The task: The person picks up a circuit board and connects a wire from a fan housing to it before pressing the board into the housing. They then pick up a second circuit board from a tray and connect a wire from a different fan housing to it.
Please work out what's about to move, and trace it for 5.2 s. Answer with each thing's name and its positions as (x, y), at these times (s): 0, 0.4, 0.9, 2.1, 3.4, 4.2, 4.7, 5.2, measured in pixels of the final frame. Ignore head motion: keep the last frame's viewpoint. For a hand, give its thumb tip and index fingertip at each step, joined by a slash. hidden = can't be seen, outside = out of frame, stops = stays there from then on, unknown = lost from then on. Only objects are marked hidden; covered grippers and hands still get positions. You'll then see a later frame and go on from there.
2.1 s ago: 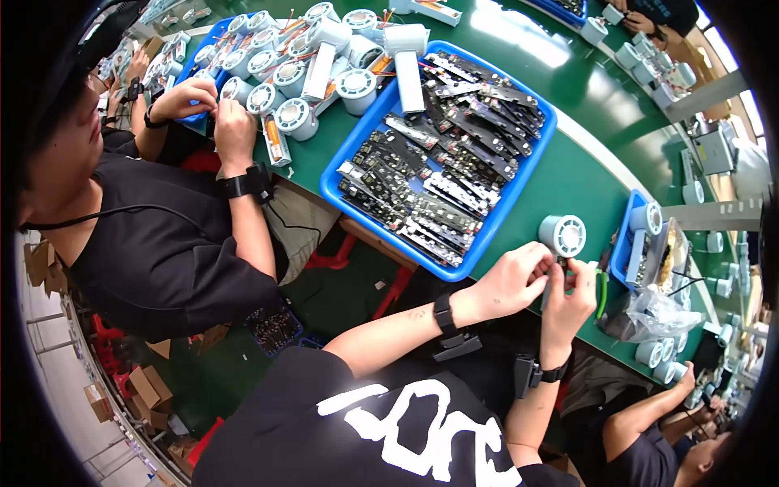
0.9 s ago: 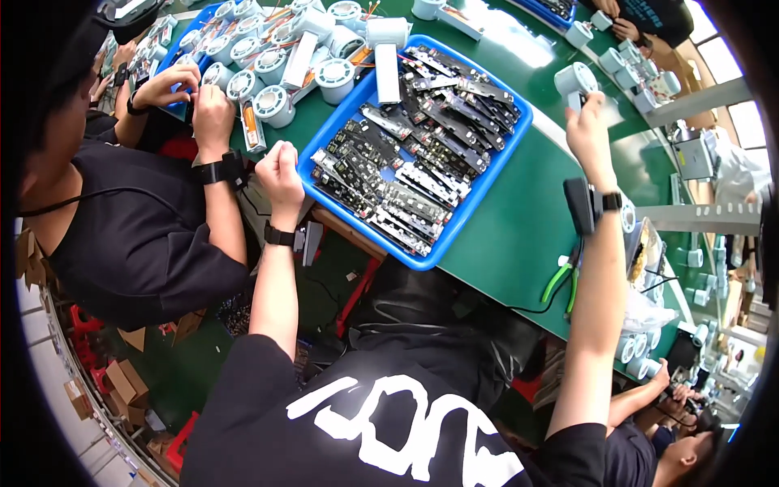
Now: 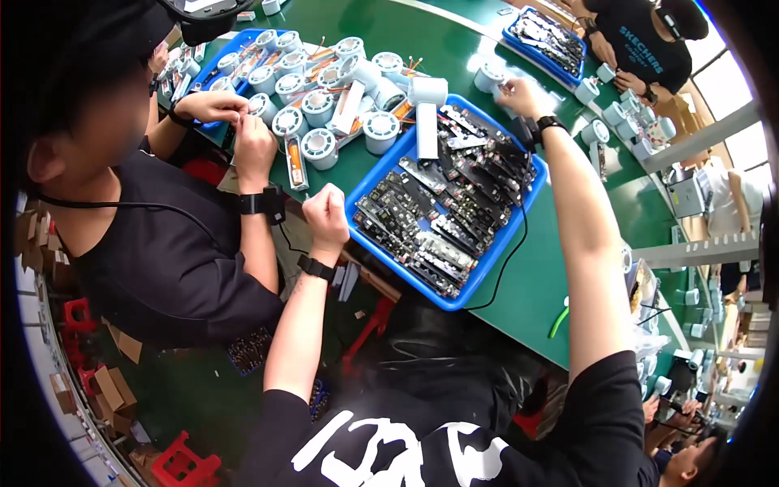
light blue fan housing with orange battery: (497, 82) (556, 182) (546, 279) (549, 282) (542, 273) stops
narrow black circuit board: hidden hidden hidden (452, 326) (490, 267) (485, 267) (494, 290) (504, 278)
left hand: (331, 190)/(336, 205) (323, 186)/(328, 202) (400, 183)/(406, 168) (450, 347)/(455, 325) (516, 283)/(517, 281) (512, 278)/(509, 273) (504, 275)/(511, 262) (504, 285)/(510, 266)
right hand: (494, 90)/(504, 78) (554, 182)/(569, 183) (534, 285)/(545, 283) (532, 309)/(539, 302) (522, 286)/(533, 282) (519, 285)/(524, 282) stops

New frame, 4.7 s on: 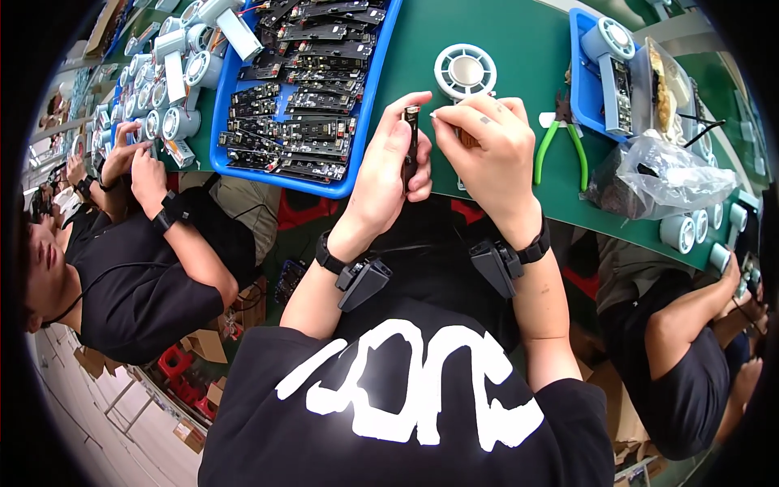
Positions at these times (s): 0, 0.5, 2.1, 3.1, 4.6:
narrow black circuit board: (410, 146) (424, 124) (428, 125) hidden (445, 181)
left hand: (410, 121)/(425, 98) (423, 133)/(430, 104) (423, 133)/(437, 108) (438, 142)/(453, 110) (458, 168)/(446, 136)
right hand: (441, 122)/(442, 117) (445, 120)/(447, 118) (445, 124)/(449, 122) (457, 128)/(460, 120) (485, 157)/(493, 134)

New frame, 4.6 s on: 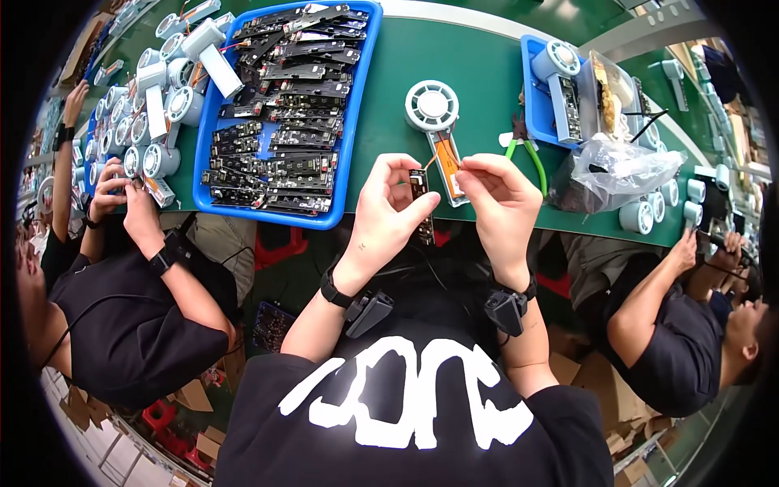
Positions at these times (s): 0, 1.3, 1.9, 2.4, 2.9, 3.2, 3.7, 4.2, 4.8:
narrow black circuit board: (421, 203) (486, 175) (480, 174) (481, 177) (479, 173) (475, 172) (475, 165) (475, 153) (471, 152)
left hand: (432, 190)/(418, 163) (445, 159)/(451, 148) (423, 136)/(419, 123) (462, 151)/(462, 142) (461, 146)/(461, 135) (462, 148)/(459, 140) (459, 147)/(462, 137) (461, 145)/(458, 140) (457, 150)/(455, 138)
right hand: (455, 177)/(461, 156) (491, 187)/(492, 147) (489, 163)/(479, 130) (488, 165)/(479, 131) (482, 163)/(475, 130) (479, 167)/(471, 132) (474, 166)/(470, 132) stops

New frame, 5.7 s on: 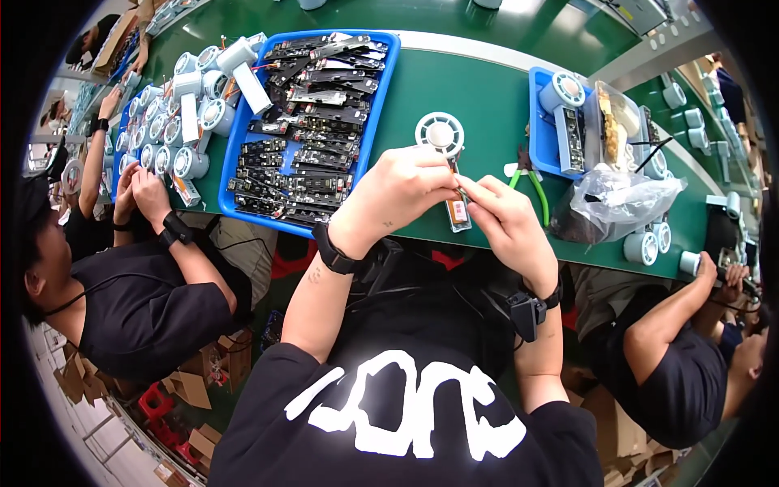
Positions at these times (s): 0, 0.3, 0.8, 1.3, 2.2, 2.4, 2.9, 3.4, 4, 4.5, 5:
narrow black circuit board: (464, 195) (466, 196) (459, 191) (465, 197) (471, 186) (472, 186) (482, 189) (479, 193) (479, 198) (472, 202) (499, 216)
left hand: (453, 196)/(452, 185) (449, 196)/(451, 184) (441, 190)/(452, 171) (447, 194)/(454, 180) (452, 181)/(454, 167) (452, 180)/(450, 165) (455, 185)/(450, 173) (464, 197)/(455, 179) (465, 202)/(457, 184) (459, 202)/(456, 181) (475, 207)/(470, 191)
right hand: (473, 206)/(457, 175) (471, 208)/(455, 177) (464, 202)/(452, 172) (470, 206)/(453, 173) (466, 198)/(462, 163) (467, 195)/(464, 161) (467, 203)/(476, 166) (471, 212)/(472, 170) (475, 219)/(468, 175) (464, 213)/(460, 177) (496, 218)/(489, 193)

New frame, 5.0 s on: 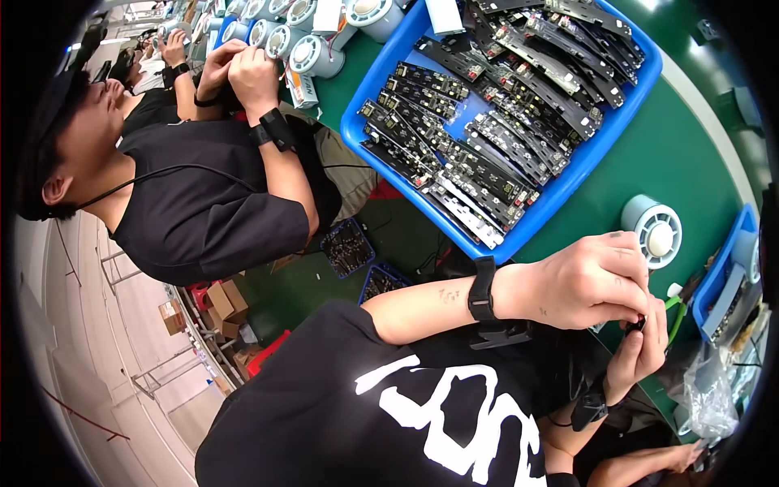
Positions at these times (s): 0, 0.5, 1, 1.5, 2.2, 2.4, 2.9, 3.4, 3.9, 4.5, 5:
light blue fan housing with orange battery: (645, 247) (645, 247) (634, 243) (651, 229) (637, 239) stops
narrow black circuit board: (637, 324) (637, 320) (660, 248) (676, 271) (658, 297) (657, 316) (645, 305) (642, 299) (641, 294) (634, 292) (632, 292)
left hand: (633, 319)/(643, 309) (629, 324)/(642, 308) (615, 283)/(640, 265) (635, 272)/(643, 257) (626, 257)/(632, 247) (644, 258)/(642, 246) (623, 271)/(636, 267) (620, 273)/(631, 271) (625, 280)/(629, 274) stops
right hand: (635, 330)/(642, 288) (634, 328)/(644, 286) (665, 258)/(681, 217) (684, 261)/(688, 232) (671, 292)/(673, 265) (670, 306)/(673, 280) (651, 306)/(660, 280) (643, 305)/(653, 281) (633, 299)/(653, 275) (627, 300)/(649, 272) (629, 303)/(642, 269)

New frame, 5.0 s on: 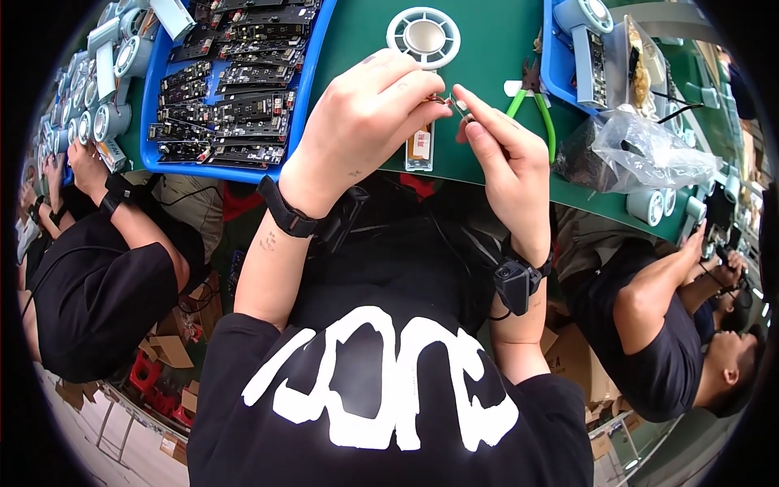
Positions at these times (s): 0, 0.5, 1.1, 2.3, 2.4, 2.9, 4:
left hand: (439, 110)/(438, 92) (439, 118)/(446, 97) (413, 106)/(402, 86) (413, 86)/(403, 84) (409, 86)/(400, 84) (414, 89)/(411, 85) (409, 88)/(417, 74)
right hand: (469, 124)/(458, 86) (472, 129)/(451, 93) (468, 118)/(452, 84) (469, 92)/(449, 68) (470, 93)/(449, 69) (464, 92)/(450, 70) (443, 109)/(447, 78)

